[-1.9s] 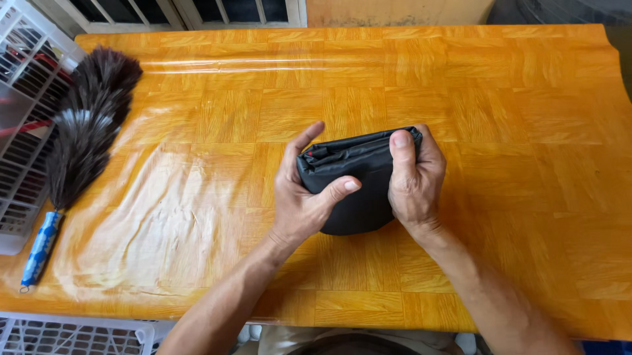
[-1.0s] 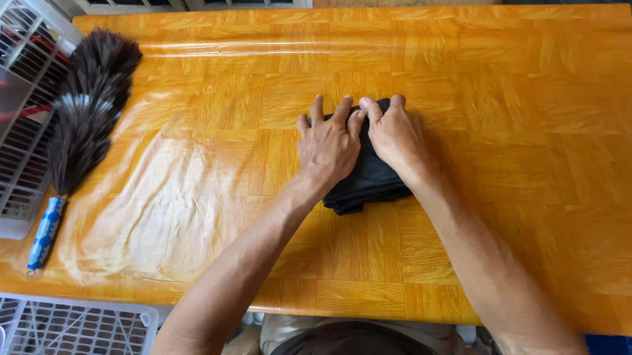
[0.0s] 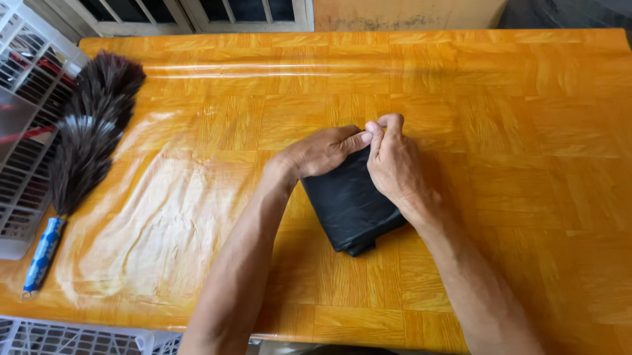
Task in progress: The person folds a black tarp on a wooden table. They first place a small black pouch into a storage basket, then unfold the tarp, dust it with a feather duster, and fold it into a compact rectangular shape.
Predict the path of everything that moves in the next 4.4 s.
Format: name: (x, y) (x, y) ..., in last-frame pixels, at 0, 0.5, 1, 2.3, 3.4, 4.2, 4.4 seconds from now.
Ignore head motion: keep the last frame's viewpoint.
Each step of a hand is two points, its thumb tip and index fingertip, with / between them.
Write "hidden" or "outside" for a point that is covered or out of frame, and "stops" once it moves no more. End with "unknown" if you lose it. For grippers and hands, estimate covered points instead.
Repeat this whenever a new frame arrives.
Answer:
folded black tarp: (357, 195) (362, 198) (354, 198) (341, 179) (341, 174) (361, 185) (364, 186)
left hand: (373, 138)/(369, 150) (372, 150)/(384, 138) (370, 154)/(380, 143) (350, 148)/(320, 107) (350, 167)/(347, 135) outside outside
right hand: (373, 128)/(380, 130) (329, 164)/(361, 122) (368, 142)/(389, 125) (366, 137)/(384, 155) (361, 141)/(383, 161) unknown

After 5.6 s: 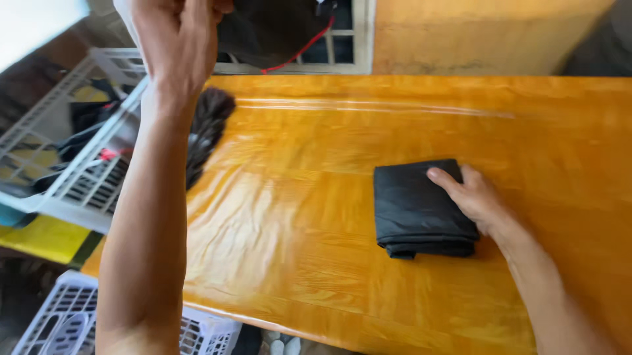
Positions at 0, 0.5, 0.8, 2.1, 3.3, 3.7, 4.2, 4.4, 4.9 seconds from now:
folded black tarp: (423, 209) (531, 241) (531, 238) (486, 222) (451, 221) (450, 223) (436, 227) (451, 224) (453, 228)
black VISION pouch with red zipper: (272, 25) (383, 185) (389, 186) (421, 159) (400, 165) (403, 163) (393, 167) (394, 170) (404, 165)
left hand: outside/(217, 14) (306, 201)/(339, 200) (420, 189)/(402, 181) (446, 175)/(455, 167) (448, 162)/(443, 168) (448, 164)/(442, 168) (445, 162)/(440, 169) (446, 162)/(446, 166) (420, 176)/(419, 175)
right hand: (434, 175)/(446, 185) (543, 201)/(572, 196) (541, 201)/(553, 200) (477, 192)/(490, 182) (443, 195)/(474, 172) (452, 198)/(472, 174) (434, 201)/(462, 175) (440, 198)/(461, 170) (423, 208)/(434, 180)

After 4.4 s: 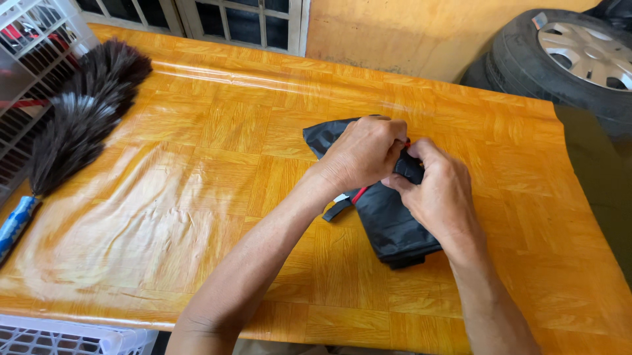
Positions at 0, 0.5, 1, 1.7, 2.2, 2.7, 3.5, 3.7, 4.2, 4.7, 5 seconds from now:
folded black tarp: (397, 210) (400, 214) (395, 214) (373, 206) (371, 228) hidden hidden hidden hidden hidden hidden
black VISION pouch with red zipper: (351, 156) (363, 151) (354, 143) (371, 109) (386, 156) (396, 190) (382, 191) (393, 189) (387, 189) (392, 179) (389, 182)
left hand: (399, 150)/(398, 154) (376, 163)/(376, 161) (376, 185)/(382, 186) (372, 193)/(357, 171) (354, 236)/(362, 206) (362, 245)/(367, 161) (348, 232)/(347, 201) (365, 237)/(358, 145) (368, 214)/(369, 184) (376, 214)/(360, 163) (347, 218)/(369, 192)
right hand: (388, 185)/(408, 159) (373, 195)/(386, 168) (383, 188)/(404, 156) (397, 198)/(422, 163) (393, 231)/(416, 200) (403, 244)/(426, 190) (387, 229)/(392, 207) (401, 240)/(432, 170) (386, 223)/(399, 194) (400, 226)/(418, 178) (401, 220)/(402, 200)

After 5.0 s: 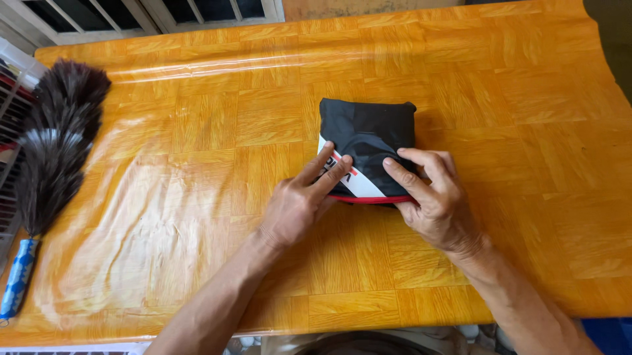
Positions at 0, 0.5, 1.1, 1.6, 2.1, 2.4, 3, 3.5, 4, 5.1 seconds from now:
black VISION pouch with red zipper: (367, 151) (366, 150) (371, 152) (365, 149) (373, 147) (369, 148) (379, 141) (392, 180) (359, 145) (353, 142)
left hand: (332, 199)/(348, 167) (336, 197)/(327, 177) (347, 206)/(335, 178) (362, 228)/(345, 191) (371, 160)/(369, 119) (367, 163)/(359, 110) (351, 152)/(334, 103) (384, 176)/(385, 129) (362, 152)/(354, 107) (363, 155)/(349, 108)
right hand: (391, 190)/(386, 168) (412, 196)/(423, 181) (398, 187)/(409, 127) (340, 154)/(351, 113) (394, 116)/(422, 102) (377, 124)/(388, 96) (469, 72)/(435, 74) (398, 132)/(399, 106) (350, 120)/(355, 87) (395, 159)/(387, 120)

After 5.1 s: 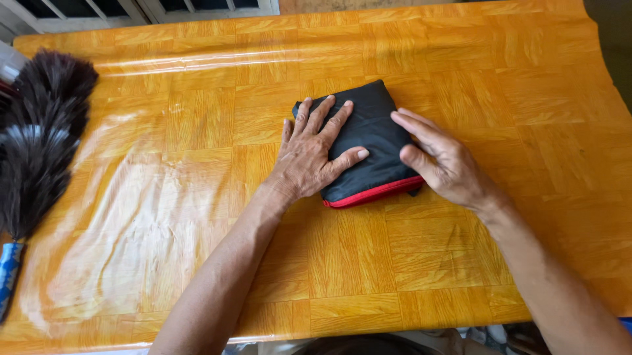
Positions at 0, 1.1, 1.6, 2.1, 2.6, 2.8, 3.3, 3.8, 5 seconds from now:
black VISION pouch with red zipper: (355, 144) (366, 144) (374, 124) (374, 120) (374, 121) (374, 121) (374, 121) (374, 121) (360, 136)
left hand: (366, 157)/(351, 108) (343, 186)/(299, 122) (348, 174)/(300, 116) (351, 180)/(310, 128) (358, 182)/(321, 133) (356, 184)/(326, 136) (350, 183)/(331, 143) (359, 177)/(330, 141) (322, 199)/(298, 126)
right hand: (399, 162)/(391, 122) (328, 223)/(348, 218) (348, 191)/(355, 191) (352, 186)/(360, 184) (360, 188)/(368, 187) (363, 191)/(371, 191) (369, 187)/(378, 190) (364, 191)/(372, 192) (440, 187)/(439, 180)

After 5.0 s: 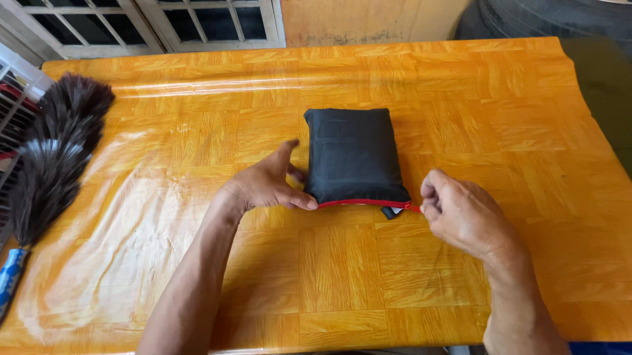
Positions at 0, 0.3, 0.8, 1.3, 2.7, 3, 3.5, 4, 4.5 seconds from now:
black VISION pouch with red zipper: (354, 159) (354, 159) (351, 159) (356, 166) (351, 177) (351, 175) (346, 163) (143, 287) outside
left hand: (317, 216)/(297, 148) (354, 149)/(345, 114) (345, 154)/(330, 124) (347, 165)/(317, 121) (355, 167)/(350, 132) (352, 165)/(332, 127) (337, 147)/(331, 158) (48, 326)/(147, 248) outside
right hand: (428, 209)/(428, 202) (361, 149)/(366, 120) (363, 142)/(390, 117) (372, 146)/(368, 124) (354, 154)/(371, 130) (363, 149)/(382, 127) (365, 148)/(371, 142) unknown

